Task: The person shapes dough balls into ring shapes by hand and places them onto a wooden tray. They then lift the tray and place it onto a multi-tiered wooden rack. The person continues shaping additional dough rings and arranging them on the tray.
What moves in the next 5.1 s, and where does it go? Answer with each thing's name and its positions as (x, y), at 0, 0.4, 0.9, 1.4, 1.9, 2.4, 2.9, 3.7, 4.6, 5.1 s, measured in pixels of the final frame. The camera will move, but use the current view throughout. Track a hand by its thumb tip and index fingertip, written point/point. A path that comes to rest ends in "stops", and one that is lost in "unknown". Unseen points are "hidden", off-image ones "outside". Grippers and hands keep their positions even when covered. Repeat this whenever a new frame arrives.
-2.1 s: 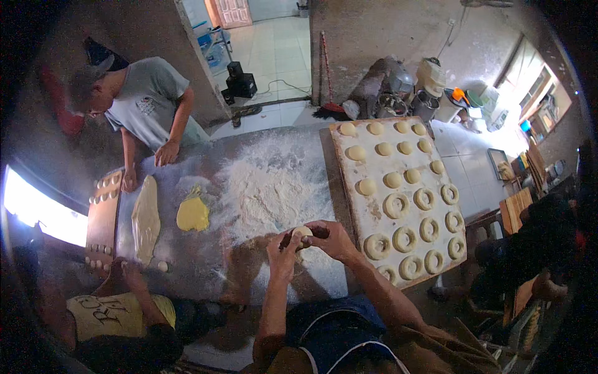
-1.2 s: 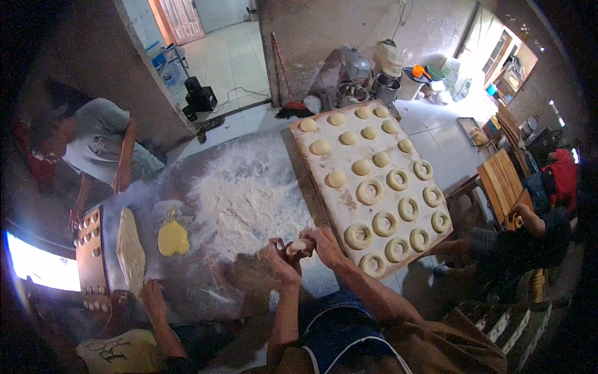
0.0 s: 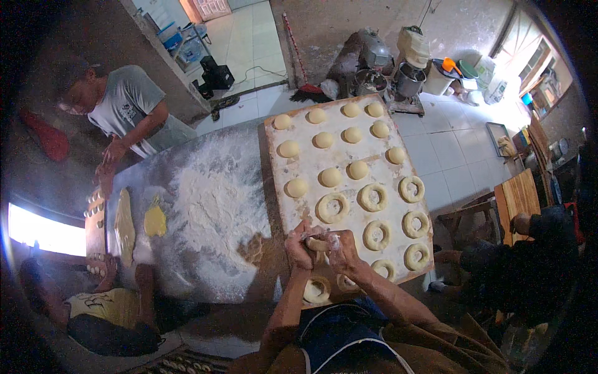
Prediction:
dough piece: (317, 244) (324, 237) (312, 241) (297, 218) stops
dough piece: (297, 188) (297, 188) (297, 188) (297, 188) (300, 186) (218, 241) stops
dough piece: (330, 177) (330, 177) (330, 177) (330, 177) (322, 178) (241, 232) (236, 242) (254, 240) (303, 229) (313, 217)
left hand: (290, 226)/(310, 231) (322, 231)/(323, 227) (302, 230)/(300, 223) (293, 213)/(286, 209) (306, 191)/(295, 177) (227, 243)/(213, 238) (238, 247)/(241, 243) (239, 228)/(250, 236) (286, 218)/(294, 216) (306, 212)/(303, 209)
right hand: (319, 242)/(324, 245) (321, 242)/(330, 245) (318, 235)/(319, 239) (331, 206)/(338, 183) (324, 180)/(325, 171) (249, 231)/(247, 219) (246, 246)/(251, 231) (262, 235)/(270, 230) (304, 224)/(307, 226) (315, 219)/(322, 219)

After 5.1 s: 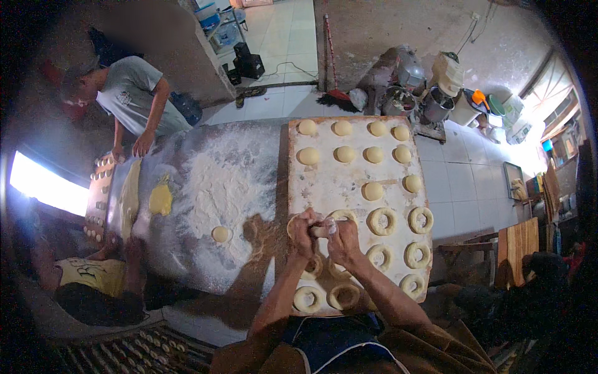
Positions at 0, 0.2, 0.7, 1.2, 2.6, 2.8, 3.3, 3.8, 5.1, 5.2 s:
dough piece: (320, 230) (307, 219) (306, 186) stops
dough piece: (373, 191) (373, 191) (378, 187) (360, 193) (241, 237) (250, 232) (270, 240) (302, 235) (340, 184) (337, 183)
left hand: (313, 223)/(311, 218) (290, 208)/(293, 208) (304, 181)/(297, 173) (240, 244)/(237, 240) (230, 238)/(229, 227) (228, 228)/(239, 231) (271, 239)/(264, 229) (282, 213)/(294, 223) (338, 176)/(331, 166) (327, 179)/(321, 169)
right hand: (321, 233)/(328, 234) (312, 214)/(316, 216) (371, 188)/(383, 174) (354, 202)/(360, 190) (262, 231)/(260, 222) (260, 235)/(261, 231) (274, 235)/(281, 241) (312, 224)/(310, 232) (411, 183)/(418, 176) (410, 188)/(418, 184)

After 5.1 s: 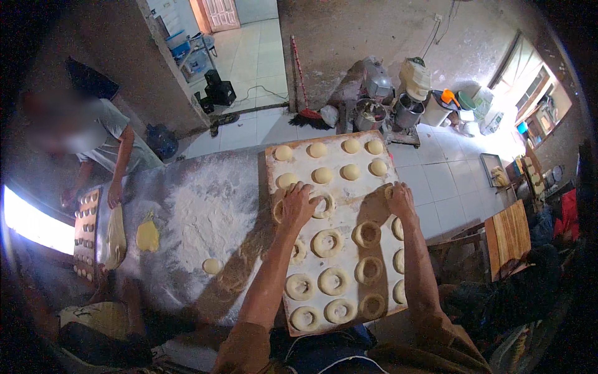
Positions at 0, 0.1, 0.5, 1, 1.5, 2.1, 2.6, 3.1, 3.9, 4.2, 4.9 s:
dough piece: (390, 193) (391, 196) (265, 237) (221, 252) (218, 269) (235, 267) (257, 268) (300, 252) (345, 227) (361, 220) (354, 200)
left hand: (318, 197)/(310, 189) (308, 202)/(301, 193) (216, 286)/(213, 283) (209, 273)/(208, 267) (215, 269)/(215, 260) (221, 265)/(227, 258) (244, 250)/(253, 256) (286, 237)/(294, 242) (333, 211)/(338, 218) (351, 203)/(349, 208) (343, 204)/(333, 191)
right hand: (390, 193)/(395, 185) (389, 198)/(397, 193) (270, 242)/(267, 227) (226, 254)/(231, 244) (221, 276)/(220, 255) (242, 256)/(248, 253) (259, 266)/(262, 263) (300, 259)/(299, 251) (346, 226)/(352, 230) (370, 213)/(365, 225) (365, 222)/(373, 203)

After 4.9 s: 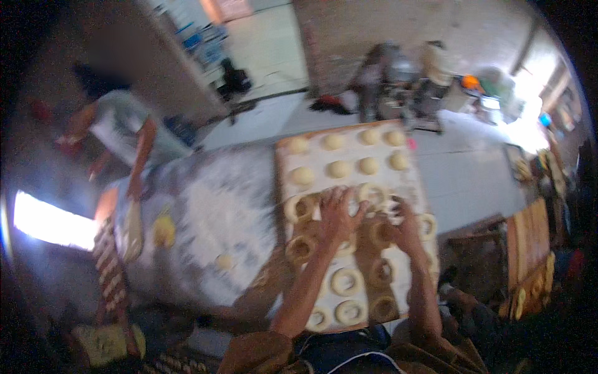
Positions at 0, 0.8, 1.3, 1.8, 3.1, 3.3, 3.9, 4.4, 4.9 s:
dough piece: (224, 262) (251, 259) (248, 270) (256, 270) (370, 251) (378, 245) (410, 225) (414, 195) (409, 193)
left hand: (361, 202)/(350, 187) (243, 268)/(241, 259) (242, 275)/(236, 263) (229, 268)/(236, 262) (364, 242)/(364, 230) (365, 227)/(373, 225) (408, 205)/(405, 214) (404, 175)/(396, 171) (378, 166)/(364, 159)
right hand: (384, 221)/(393, 201) (256, 270)/(257, 258) (243, 277)/(247, 248) (263, 262)/(265, 262) (370, 252)/(372, 254) (381, 247)/(382, 247) (410, 224)/(408, 227) (420, 204)/(427, 195) (401, 173)/(406, 164)

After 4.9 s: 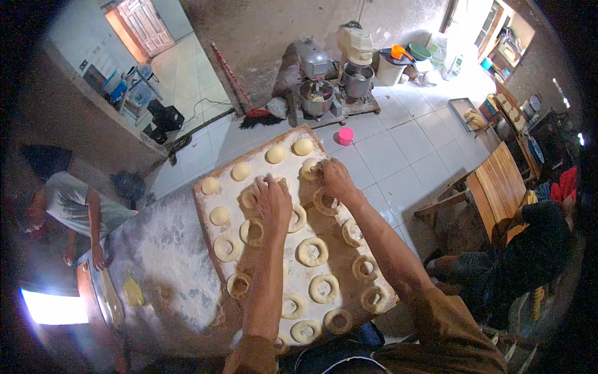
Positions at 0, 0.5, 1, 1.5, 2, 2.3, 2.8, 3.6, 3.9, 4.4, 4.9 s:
dough piece: (279, 183) (250, 226) (193, 318) stops
dough piece: (311, 169) (268, 211) (209, 302) (190, 322) (196, 328) (203, 323) (232, 309) (295, 253) (313, 231) (325, 207) (317, 163)
left hand: (289, 182)/(274, 180) (252, 235)/(238, 226) (197, 319)/(189, 316) (199, 324)/(192, 315) (200, 331)/(190, 323) (194, 318)/(202, 314) (222, 294)/(230, 290) (285, 238)/(287, 239) (300, 220)/(302, 216) (314, 193)/(318, 193) (300, 152)/(300, 156)
right hand: (321, 179)/(323, 168) (275, 216)/(273, 202) (212, 295)/(211, 285) (199, 322)/(194, 307) (203, 312)/(203, 307) (203, 313)/(213, 317) (226, 306)/(237, 307) (301, 251)/(299, 248) (316, 228)/(315, 222) (325, 201)/(328, 208) (323, 167)/(328, 161)

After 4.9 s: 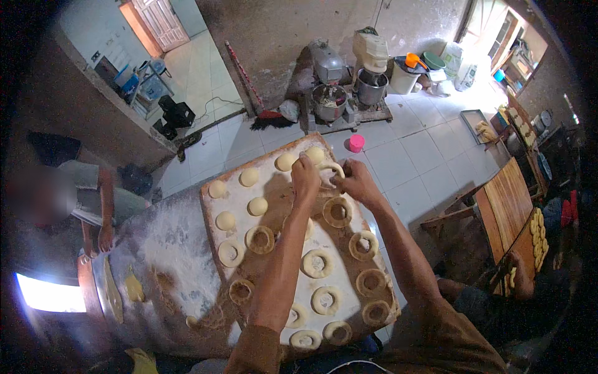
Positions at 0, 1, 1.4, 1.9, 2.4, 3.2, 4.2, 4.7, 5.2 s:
dough piece: (226, 221) (216, 219) (195, 295) (189, 313) (193, 314) (198, 317) stops
dough piece: (258, 206) (261, 202) (205, 270) (185, 304) (176, 324) (197, 309) (269, 267) (285, 234) (283, 196)
left hand: (311, 161)/(311, 165) (233, 214)/(217, 209) (203, 294)/(187, 288) (191, 314)/(186, 308) (188, 318)/(191, 310) (195, 302)/(201, 302) (258, 252)/(263, 250) (267, 218)/(278, 225) (264, 182)/(271, 185)
right hand: (334, 178)/(339, 173) (262, 204)/(269, 197) (213, 267)/(212, 253) (199, 302)/(196, 291) (193, 316)/(188, 297) (210, 292)/(222, 295) (276, 262)/(282, 259) (294, 223)/(305, 233) (292, 193)/(299, 191)

